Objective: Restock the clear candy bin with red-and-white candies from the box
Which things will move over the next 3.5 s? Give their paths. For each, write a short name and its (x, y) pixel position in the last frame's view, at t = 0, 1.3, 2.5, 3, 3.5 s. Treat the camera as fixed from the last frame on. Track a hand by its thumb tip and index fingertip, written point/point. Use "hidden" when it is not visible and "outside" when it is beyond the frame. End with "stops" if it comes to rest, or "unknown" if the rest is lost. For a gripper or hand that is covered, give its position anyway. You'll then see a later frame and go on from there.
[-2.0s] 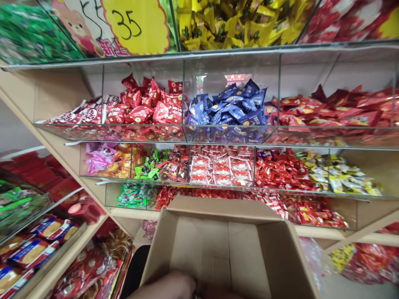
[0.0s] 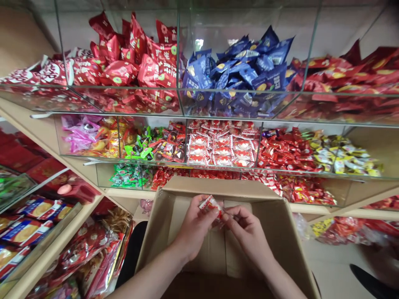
red-and-white wrapped candy: (213, 208) (237, 157) (244, 155) (240, 158) (240, 158)
left hand: (218, 209)/(211, 199) (219, 162)/(220, 164) (243, 164)/(249, 159) (211, 230)/(218, 229) (201, 222)/(205, 219)
right hand: (227, 214)/(227, 217) (249, 157)/(246, 157) (254, 168)/(250, 159) unknown

